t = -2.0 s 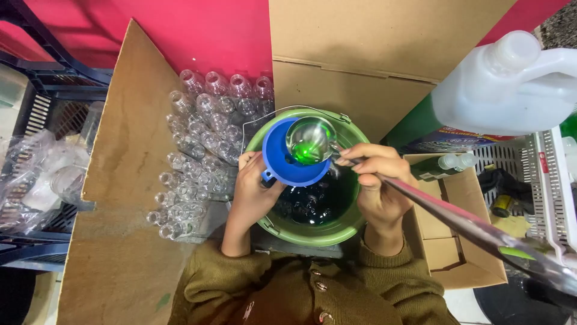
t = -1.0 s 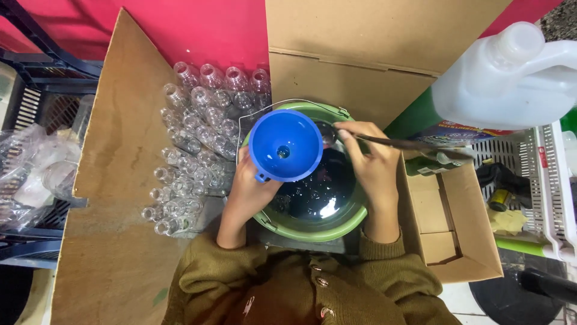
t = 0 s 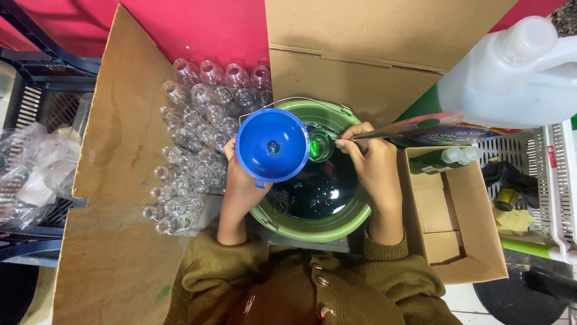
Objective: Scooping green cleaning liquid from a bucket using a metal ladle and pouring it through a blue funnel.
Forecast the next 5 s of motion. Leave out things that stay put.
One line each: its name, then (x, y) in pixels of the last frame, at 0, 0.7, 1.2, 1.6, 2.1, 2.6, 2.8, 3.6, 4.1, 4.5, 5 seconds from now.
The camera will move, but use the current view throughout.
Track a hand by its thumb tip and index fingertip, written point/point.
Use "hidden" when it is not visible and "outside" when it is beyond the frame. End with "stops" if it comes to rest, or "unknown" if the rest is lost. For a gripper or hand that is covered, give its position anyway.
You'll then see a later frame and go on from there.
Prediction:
blue plastic funnel: (272, 145) (279, 146) (288, 150) (286, 152) (289, 151) (285, 149) stops
long metal ladle: (371, 135) (408, 136) (409, 146) (387, 161) (369, 191) (393, 136) (386, 143) (376, 143) (373, 143) (379, 136) (396, 138)
left hand: (273, 161)/(269, 157) (273, 164)/(271, 163) (284, 164)/(276, 157) (285, 163)/(276, 157) (287, 165)/(278, 159) (285, 162)/(275, 158) (285, 162)/(276, 156) (284, 164)/(276, 156) (285, 165)/(276, 155) (283, 164)/(275, 157) (280, 165)/(275, 154)
right hand: (336, 140)/(342, 138) (368, 127)/(381, 131) (380, 131)/(395, 137) (346, 145)/(365, 151) (328, 159)/(342, 172) (354, 123)/(370, 126) (344, 134)/(356, 138) (339, 139)/(346, 142) (335, 142)/(342, 143) (340, 141)/(349, 141) (353, 132)/(368, 135)

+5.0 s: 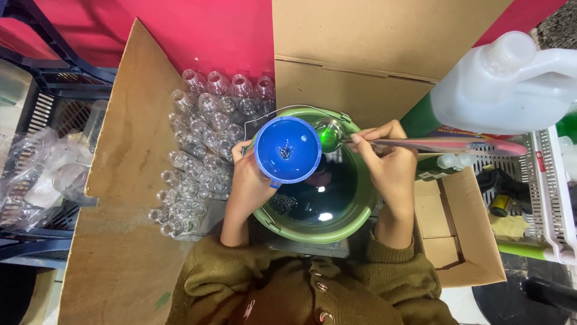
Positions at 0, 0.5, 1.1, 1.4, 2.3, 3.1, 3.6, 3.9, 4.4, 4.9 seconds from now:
long metal ladle: (392, 142) (416, 150) (379, 171) (360, 177) (374, 142) (374, 141) (358, 139) (365, 141) (400, 138) (418, 132)
right hand: (352, 136)/(366, 139) (379, 130)/(400, 139) (332, 149)/(355, 162) (315, 152)/(331, 163) (336, 142)/(328, 135) (341, 140)/(333, 134) (336, 160)/(327, 148) (335, 158)/(325, 147) (369, 136)/(365, 124) (400, 113)/(399, 96)

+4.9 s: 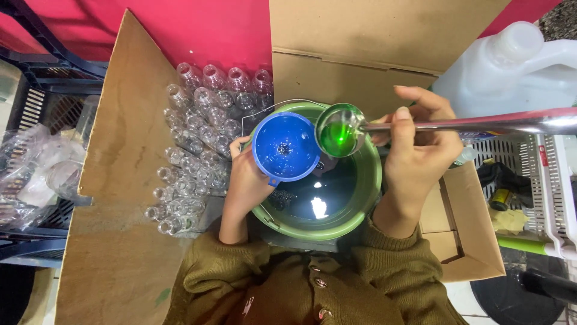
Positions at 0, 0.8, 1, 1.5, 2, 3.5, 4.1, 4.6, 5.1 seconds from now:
long metal ladle: (422, 126) (354, 185) (350, 186) (346, 182) (353, 178) (410, 136) (374, 142) (354, 163) (378, 159)
right hand: (403, 107)/(402, 89) (319, 156)/(301, 156) (318, 160)/(293, 161) (314, 157)/(293, 158) (313, 152)/(306, 143) (385, 122)/(382, 107) (358, 129)/(344, 144) (324, 156)/(323, 159) (368, 165)/(356, 147)

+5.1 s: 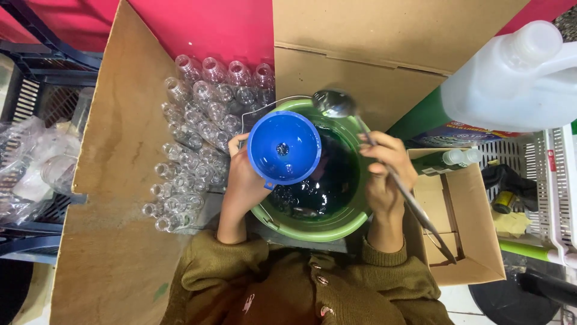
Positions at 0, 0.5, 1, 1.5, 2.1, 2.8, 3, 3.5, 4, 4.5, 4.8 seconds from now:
blue plastic funnel: (284, 148) (292, 152) (295, 154) (285, 150) (278, 149) stops
long metal ladle: (383, 163) (368, 195) (375, 190) (406, 164) (373, 151) (358, 170) (365, 169) (369, 162) (369, 158) (370, 156) (371, 153)
right hand: (372, 170)/(360, 150) (360, 214)/(340, 188) (378, 210)/(349, 190) (448, 164)/(412, 167) (359, 141)/(345, 155) (330, 166)/(320, 161) (338, 162)/(326, 156) (353, 154)/(339, 147) (350, 150)/(339, 147) stops

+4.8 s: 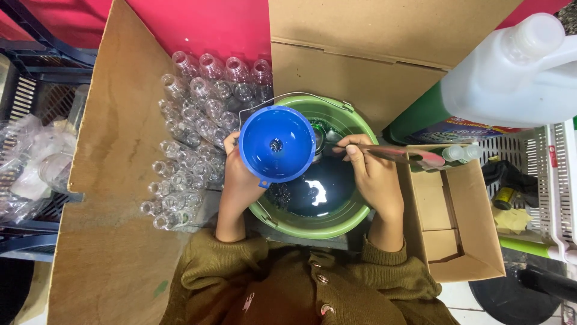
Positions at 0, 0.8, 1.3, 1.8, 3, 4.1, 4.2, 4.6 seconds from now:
long metal ladle: (370, 150) (401, 151) (410, 155) (382, 171) (411, 150) (374, 145) stops
right hand: (348, 145)/(338, 145) (407, 146)/(381, 141) (427, 165)/(399, 146) (389, 180)/(362, 165) (422, 140)/(393, 140) (360, 138)/(345, 151) stops

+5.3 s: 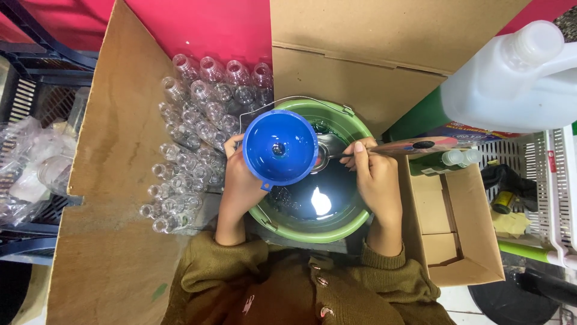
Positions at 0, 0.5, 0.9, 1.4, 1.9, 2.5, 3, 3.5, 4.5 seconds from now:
long metal ladle: (375, 150) (375, 149) (379, 150) (404, 150) (412, 152) (377, 183) (352, 205) (364, 193) (374, 181)
left hand: (280, 162)/(271, 159) (278, 161)/(271, 161) (277, 161)/(271, 160) (279, 163)/(272, 161) (280, 164)/(273, 162) (279, 163)/(273, 160) (280, 161)/(273, 159) (285, 161)/(276, 156) (289, 159)/(271, 136)
right hand: (360, 143)/(345, 157) (359, 143)/(344, 156) (367, 142)/(351, 154) (419, 141)/(393, 143) (436, 150)/(404, 143) (377, 195)/(349, 172) (343, 235)/(327, 201) (356, 203)/(334, 183) (358, 179)/(346, 158)

